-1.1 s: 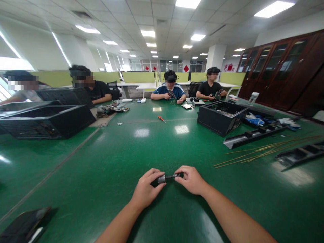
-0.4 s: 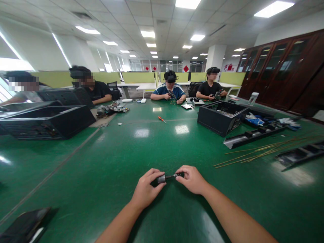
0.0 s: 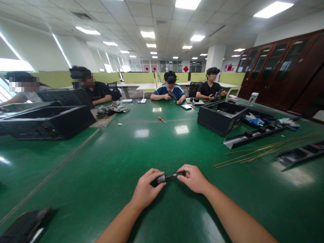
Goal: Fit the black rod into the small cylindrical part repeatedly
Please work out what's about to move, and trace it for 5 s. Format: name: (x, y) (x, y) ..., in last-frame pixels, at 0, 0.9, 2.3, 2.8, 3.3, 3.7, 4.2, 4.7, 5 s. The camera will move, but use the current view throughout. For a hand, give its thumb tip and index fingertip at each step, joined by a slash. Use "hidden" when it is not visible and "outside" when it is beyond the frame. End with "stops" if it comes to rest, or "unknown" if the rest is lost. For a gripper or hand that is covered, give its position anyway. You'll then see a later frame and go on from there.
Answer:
small gray cylindrical part with shaft: (161, 179) (87, 188) (93, 190) (93, 190) (90, 190) (138, 177) (166, 180) stops
short black rod: (181, 174) (182, 170) hidden hidden hidden hidden (175, 179) stops
left hand: (163, 182)/(165, 174) (95, 184)/(97, 182) unknown
right hand: (178, 177)/(177, 175) (179, 172)/(177, 170) (182, 161)/(177, 166) (179, 167)/(175, 170) (178, 169)/(175, 171) (177, 173)/(174, 163) (173, 187)/(171, 171) (173, 184)/(170, 181) (172, 183)/(170, 182)

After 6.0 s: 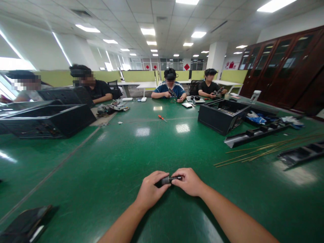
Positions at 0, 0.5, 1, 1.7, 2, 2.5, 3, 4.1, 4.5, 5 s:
short black rod: (177, 178) (177, 178) (177, 178) (177, 177) (177, 177) (178, 176) (179, 175) (180, 173) stops
right hand: (173, 182)/(170, 180) (173, 182)/(171, 180) (173, 181)/(171, 180) (174, 181)/(171, 180) (174, 181)/(172, 179) (175, 180)/(173, 178) (176, 178)/(174, 177) (178, 176)/(176, 175) stops

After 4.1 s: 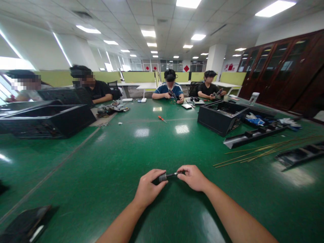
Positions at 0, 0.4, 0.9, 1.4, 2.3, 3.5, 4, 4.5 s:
small gray cylindrical part with shaft: (163, 178) (163, 177) (163, 177) (146, 166) (82, 188) (90, 188) (90, 186) (90, 185)
left hand: (166, 181)/(167, 172) (165, 181)/(167, 172) (165, 180)/(166, 172) (149, 168)/(148, 160) (92, 180)/(76, 173) unknown
right hand: (178, 176)/(176, 175) (179, 176)/(177, 175) (180, 176)/(178, 175) (181, 175)/(179, 174) (180, 172)/(178, 173) (180, 161)/(175, 170) (178, 163)/(175, 171) (177, 167)/(174, 173)

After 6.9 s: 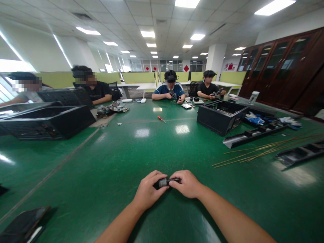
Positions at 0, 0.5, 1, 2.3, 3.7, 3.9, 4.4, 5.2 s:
small gray cylindrical part with shaft: (163, 182) (162, 182) (162, 181) (160, 180) (159, 180) (159, 180) (159, 180) (124, 169)
short black rod: (176, 180) (176, 180) (176, 179) (176, 177) (178, 177) (178, 176) (178, 176) (179, 173)
left hand: (166, 185)/(168, 178) (166, 185)/(168, 178) (166, 185)/(168, 176) (164, 183)/(166, 174) (164, 182)/(165, 174) (164, 182)/(165, 174) (163, 182)/(165, 174) (130, 172)/(126, 167)
right hand: (170, 183)/(169, 183) (171, 183)/(169, 183) (171, 183)/(170, 184) (172, 180)/(172, 183) (175, 179)/(175, 182) (175, 179)/(175, 182) (176, 179)/(176, 182) (177, 173)/(177, 176)

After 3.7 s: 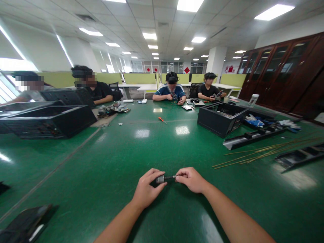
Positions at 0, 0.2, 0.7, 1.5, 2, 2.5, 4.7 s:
small gray cylindrical part with shaft: (160, 180) (160, 179) (160, 179) (125, 169) (106, 183) (69, 209) hidden
left hand: (165, 182)/(166, 174) (165, 182)/(166, 174) (164, 182)/(166, 174) (131, 171)/(128, 166) unknown
right hand: (176, 179)/(176, 182) (176, 179)/(176, 182) (177, 179)/(176, 182) (178, 173)/(178, 176) (177, 174)/(177, 177) (168, 186)/(163, 189) (169, 184)/(165, 182)

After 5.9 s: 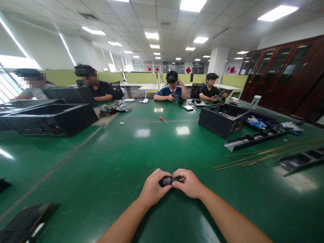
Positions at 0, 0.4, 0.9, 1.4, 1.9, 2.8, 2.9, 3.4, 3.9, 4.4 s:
right hand: (173, 184)/(171, 181) (173, 183)/(171, 182) (174, 183)/(172, 182) (175, 182)/(173, 182) (175, 182)/(174, 181) (177, 180)/(175, 180) (177, 180)/(176, 180) (178, 179)/(177, 179) stops

